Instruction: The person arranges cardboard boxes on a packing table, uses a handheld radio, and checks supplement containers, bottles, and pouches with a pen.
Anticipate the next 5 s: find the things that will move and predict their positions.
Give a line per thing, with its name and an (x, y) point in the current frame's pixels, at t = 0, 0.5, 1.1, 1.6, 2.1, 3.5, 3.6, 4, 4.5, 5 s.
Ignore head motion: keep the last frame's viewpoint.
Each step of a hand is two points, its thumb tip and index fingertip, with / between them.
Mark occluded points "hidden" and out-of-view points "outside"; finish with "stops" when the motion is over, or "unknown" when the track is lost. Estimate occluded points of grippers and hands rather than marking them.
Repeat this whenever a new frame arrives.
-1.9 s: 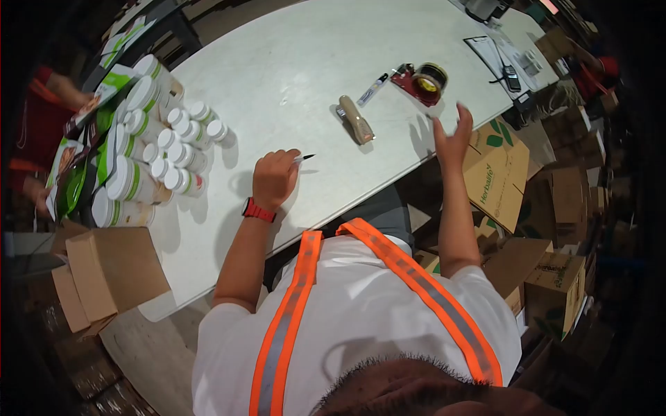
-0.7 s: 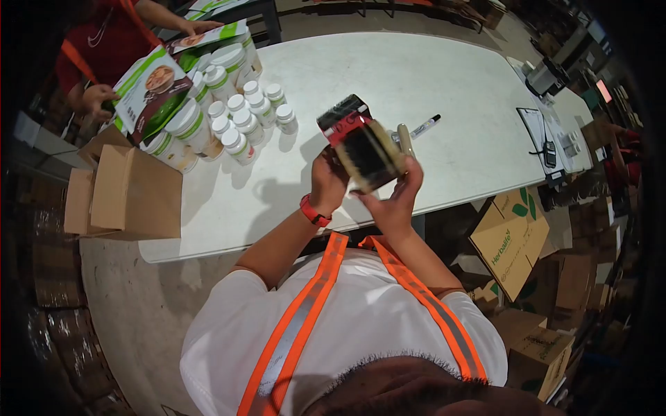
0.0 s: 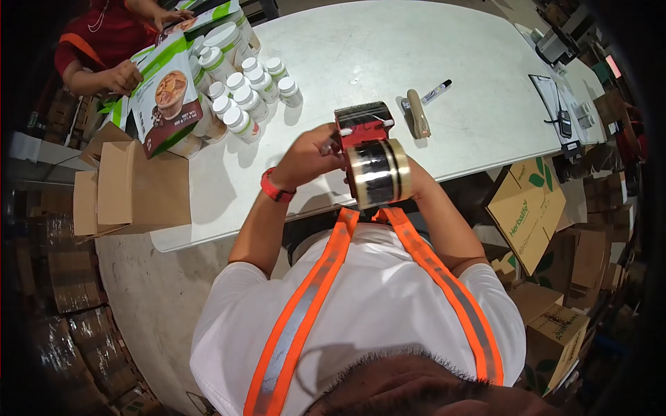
red tape dispenser with tape roll: (371, 156) (355, 168) (369, 173) (497, 103) stops
thin pen with black tip: hidden (314, 114) (304, 117) (323, 143) (324, 141) (324, 134) (321, 108) (322, 79) (335, 77) (332, 82)
marker with black cap: (435, 92) (435, 92) (435, 92) (435, 92) (447, 83) (450, 73) (411, 78) (350, 72) (348, 71) (344, 75)
left hand: (344, 155)/(355, 132) (343, 130)/(342, 124) (315, 105)/(325, 118) (326, 152)/(318, 133) (329, 149)/(319, 129) (321, 141)/(315, 122) (317, 122)/(315, 103) (318, 96)/(317, 80) (325, 97)/(328, 81) (328, 95)/(331, 84)
right hand: (368, 163)/(354, 161) (364, 166)/(350, 163) (384, 176)/(366, 161) (504, 97)/(506, 103) (444, 97)/(445, 94) (454, 98)/(446, 79) (423, 91)/(411, 71) (349, 75)/(352, 68) (348, 75)/(351, 67) (345, 81)/(346, 72)

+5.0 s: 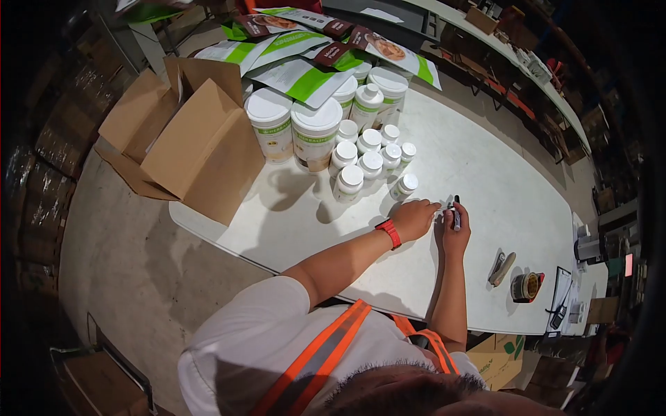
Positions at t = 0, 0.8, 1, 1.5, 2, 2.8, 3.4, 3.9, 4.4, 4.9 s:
thin pen with black tip: (441, 207) (444, 210) (444, 209) (445, 210) (446, 211) (446, 213) (462, 236) (456, 226) stops
marker with black cap: (457, 212) (459, 215) (458, 213) (457, 212) (458, 212) (510, 289) (493, 278) (493, 295) stops
left hand: (431, 215)/(438, 206) (431, 216)/(439, 207) (431, 216)/(439, 207) (432, 215)/(440, 206) (433, 218)/(441, 207) (433, 221)/(442, 211) (447, 243)/(457, 233) (441, 233)/(442, 225) stops
right hand: (449, 211)/(453, 204) (453, 212)/(457, 203) (453, 212)/(456, 203) (453, 212)/(456, 202) (452, 214)/(459, 204) (505, 292)/(513, 284) (490, 282)/(502, 275) (466, 220)/(457, 215) (474, 221)/(467, 219) (485, 226)/(474, 224)

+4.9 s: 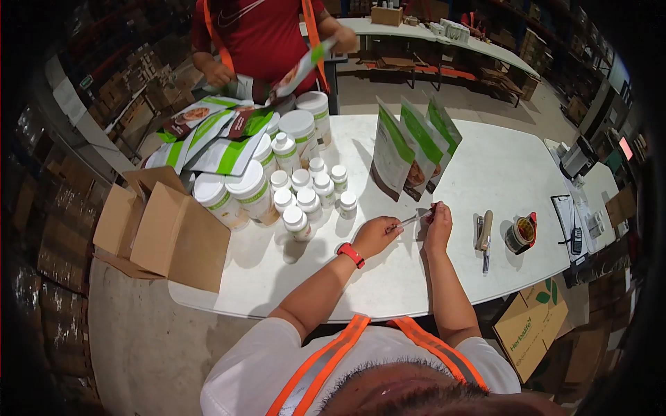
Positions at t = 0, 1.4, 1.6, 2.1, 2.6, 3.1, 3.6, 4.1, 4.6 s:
thin pen with black tip: (412, 218) (400, 221) (397, 225) stops
right hand: (440, 202)/(430, 205) (417, 216)/(418, 213) (403, 230)/(404, 223) (409, 231)/(408, 224) (407, 232)/(405, 228) (409, 230)/(406, 226) (404, 233)/(402, 227) stops

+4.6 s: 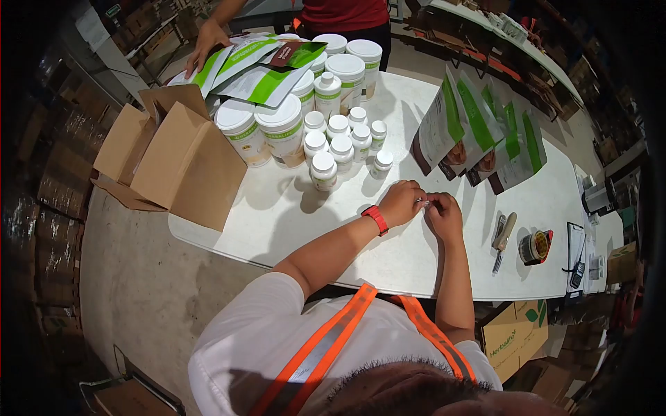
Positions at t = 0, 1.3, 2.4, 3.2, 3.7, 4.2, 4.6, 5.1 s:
left hand: (421, 204)/(422, 200) (424, 203)/(424, 200) (425, 205)/(427, 199) (426, 203)/(427, 199) (423, 199)/(426, 194) (421, 197)/(427, 191) (421, 195)/(428, 184) (422, 192)/(404, 154)

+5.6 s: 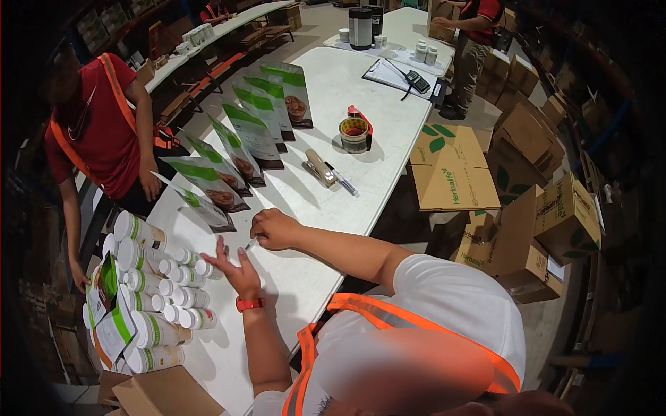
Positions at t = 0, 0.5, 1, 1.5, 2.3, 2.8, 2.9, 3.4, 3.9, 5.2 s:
thin pen with black tip: (251, 244) (250, 244) (254, 241) (250, 242) (249, 242) (249, 243) (249, 245) (251, 243) (266, 223) (239, 214)
left hand: (238, 251)/(201, 250) (244, 254)/(211, 247) (258, 254)/(240, 236) (178, 263)/(144, 250) (110, 249)/(90, 254) (122, 302)/(103, 299) (118, 310)/(103, 311) (180, 265)/(156, 248) (273, 250)/(258, 234) (244, 236)/(243, 232)
right hand: (263, 240)/(256, 238) (262, 239)/(256, 237) (259, 239)/(253, 237) (254, 239)/(249, 237) (256, 237)/(250, 236) (261, 238)/(257, 238) (261, 237)/(257, 237) (261, 238)/(257, 237) (292, 202)/(290, 199) (243, 231)/(235, 228)

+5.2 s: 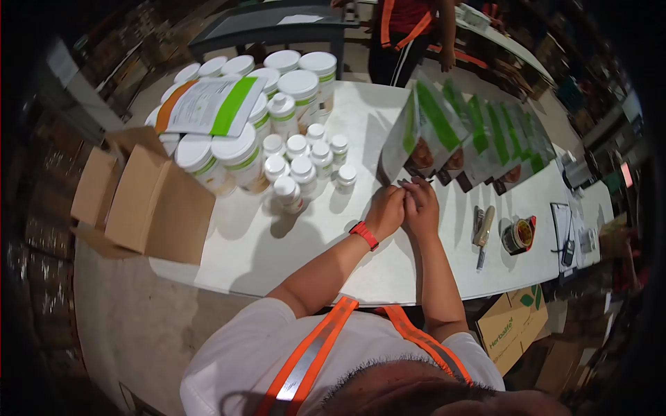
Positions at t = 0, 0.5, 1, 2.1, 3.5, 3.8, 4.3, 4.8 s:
thin pen with black tip: (418, 182) (426, 189) (412, 192) (427, 201) (418, 207) (420, 207) (421, 207) (411, 210)
white, green and orange pouch: (206, 106) (206, 106) (206, 106) (206, 106) (212, 101) (198, 72) (353, 242) (369, 205)
left hand: (402, 198)/(405, 195) (403, 206)/(406, 202) (404, 207)/(408, 202) (407, 204)/(406, 201) (241, 115)/(234, 115) (160, 52)/(159, 54) (323, 166)/(316, 160) (350, 240)/(341, 220)
right hand: (408, 196)/(406, 186) (410, 200)/(408, 193) (416, 193)/(417, 189) (412, 191)/(413, 190) (411, 202)/(410, 199) (415, 202)/(413, 198) (429, 199)/(428, 195) (422, 218)/(420, 212)

